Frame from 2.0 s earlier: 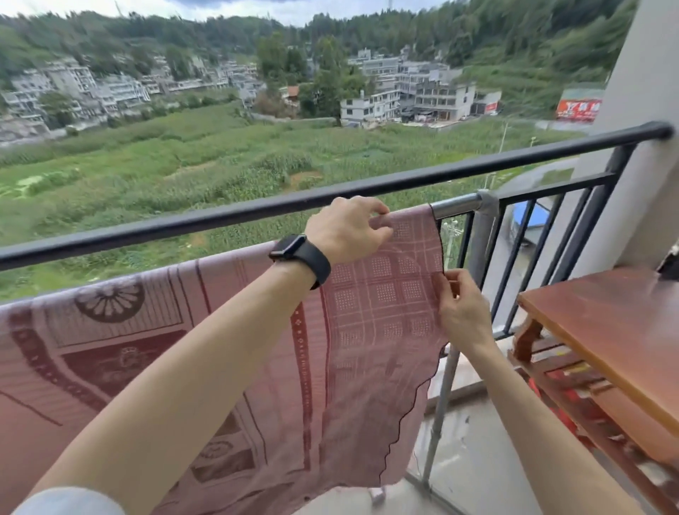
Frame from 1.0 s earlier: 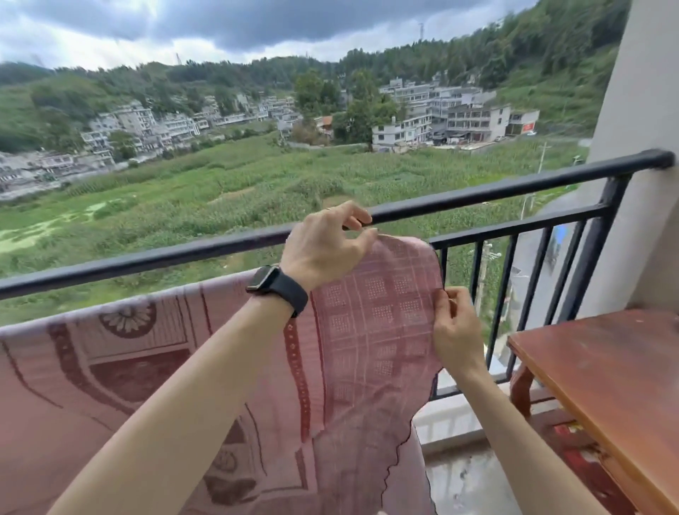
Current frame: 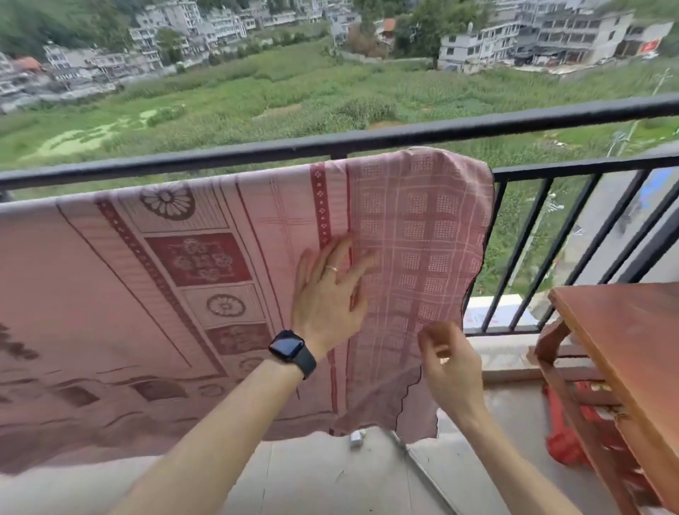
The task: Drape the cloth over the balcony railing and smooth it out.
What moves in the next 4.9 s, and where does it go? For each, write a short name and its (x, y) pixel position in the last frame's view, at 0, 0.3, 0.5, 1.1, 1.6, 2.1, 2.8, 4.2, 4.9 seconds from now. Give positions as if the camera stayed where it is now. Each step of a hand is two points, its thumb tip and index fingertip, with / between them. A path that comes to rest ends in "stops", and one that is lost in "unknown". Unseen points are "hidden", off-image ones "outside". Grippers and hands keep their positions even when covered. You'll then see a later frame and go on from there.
pink patterned cloth: (202, 308) (135, 286) (135, 286) (135, 286) (135, 286) (135, 286) outside outside outside
left hand: (360, 290)/(371, 253) (209, 436)/(214, 399) (75, 494)/(74, 458) outside outside outside outside outside outside
right hand: (423, 337)/(421, 335) (276, 393)/(266, 384) (144, 442)/(125, 438) outside outside outside outside outside outside

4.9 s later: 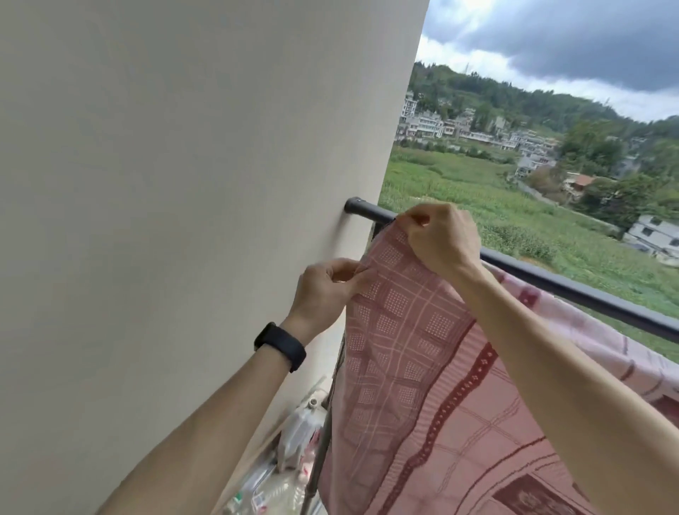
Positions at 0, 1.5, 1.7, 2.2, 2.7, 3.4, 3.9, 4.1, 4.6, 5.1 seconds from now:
pink patterned cloth: (477, 404) (474, 447) (501, 460) (560, 494) outside outside outside outside hidden hidden
left hand: (379, 273)/(373, 273) (340, 313)/(340, 303) (379, 242)/(378, 256) (453, 276)/(450, 245) (523, 349)/(528, 310) outside outside outside outside outside
right hand: (405, 213)/(399, 217) (385, 257)/(393, 235) (476, 278)/(496, 263) (607, 337)/(617, 325) outside outside outside outside outside unknown

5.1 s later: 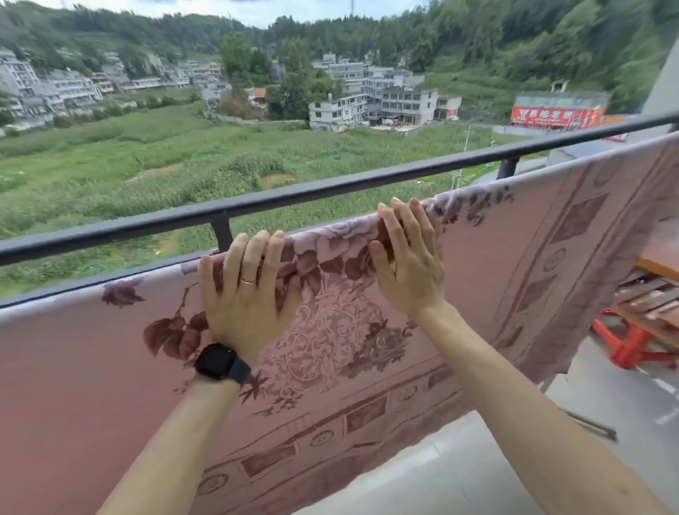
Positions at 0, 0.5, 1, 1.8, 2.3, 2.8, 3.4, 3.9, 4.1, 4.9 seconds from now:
pink patterned cloth: (329, 345) (417, 318) (452, 307) (260, 352) (260, 352) (260, 352) (260, 352) outside outside outside
left hand: (289, 271)/(272, 234) (391, 243)/(367, 213) (403, 237)/(386, 206) (379, 350)/(352, 309) outside outside unknown
right hand: (374, 238)/(381, 211) (458, 209)/(453, 192) (514, 202)/(504, 180) (435, 315)/(425, 285) outside outside unknown

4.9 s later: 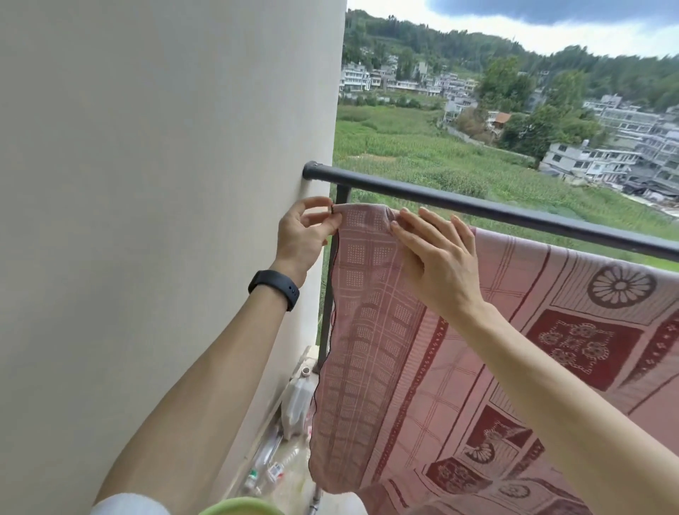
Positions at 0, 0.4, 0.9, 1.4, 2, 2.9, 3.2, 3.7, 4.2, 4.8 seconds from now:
pink patterned cloth: (499, 372) (516, 364) (570, 404) outside outside outside outside outside outside hidden
left hand: (340, 215)/(333, 204) (368, 191)/(360, 182) (415, 220)/(401, 216) (506, 237)/(482, 237) outside outside outside unknown
right hand: (403, 242)/(395, 223) (473, 223)/(477, 223) outside/(677, 277) outside outside unknown

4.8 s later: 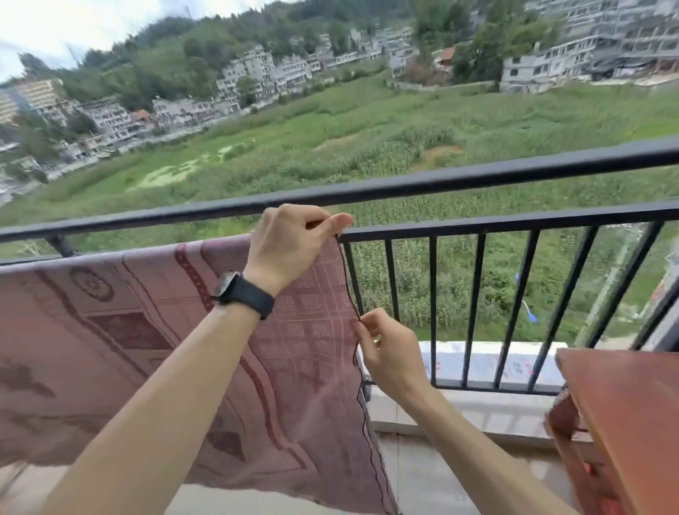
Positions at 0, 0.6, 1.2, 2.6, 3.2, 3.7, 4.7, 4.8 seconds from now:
pink patterned cloth: (191, 372) (186, 353) (129, 349) (168, 350) (169, 339) (168, 335) (186, 349) (182, 337)
left hand: (352, 215)/(337, 233) (358, 330)/(327, 336) (307, 356)/(304, 367) (331, 411)/(335, 426) (315, 439)/(317, 455) (360, 425)/(358, 437) (384, 421)/(381, 432) (383, 406)/(379, 416)
right hand: (353, 322)/(359, 331) (352, 337)/(345, 322) (350, 348)/(348, 353) (386, 326)/(383, 326) (382, 345)/(373, 350) (396, 377)/(391, 379) (366, 377)/(370, 379) (368, 372)/(369, 374)

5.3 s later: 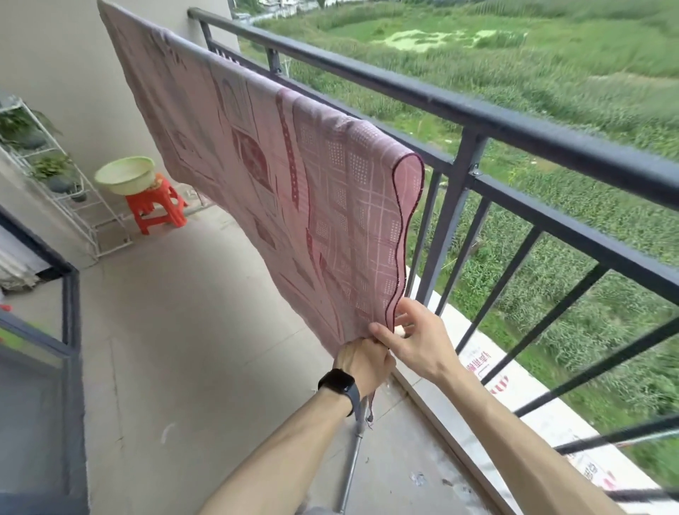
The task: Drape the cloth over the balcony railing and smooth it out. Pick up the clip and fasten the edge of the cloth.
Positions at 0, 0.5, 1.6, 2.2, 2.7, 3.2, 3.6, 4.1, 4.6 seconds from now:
pink patterned cloth: (260, 181) (240, 147) (241, 179) (330, 263) stops
white plastic clip: hidden hidden hidden outside outside outside outside outside (428, 329)
white plastic clip: hidden hidden hidden outside outside outside outside outside (418, 371)
left hand: (386, 346)/(382, 346) (364, 195)/(356, 158) (415, 154)/(421, 148) outside outside outside outside outside (411, 347)/(411, 331)
right hand: (374, 327)/(386, 324) (386, 314)/(389, 322) (389, 218)/(396, 221) outside outside outside outside outside (416, 388)/(418, 377)

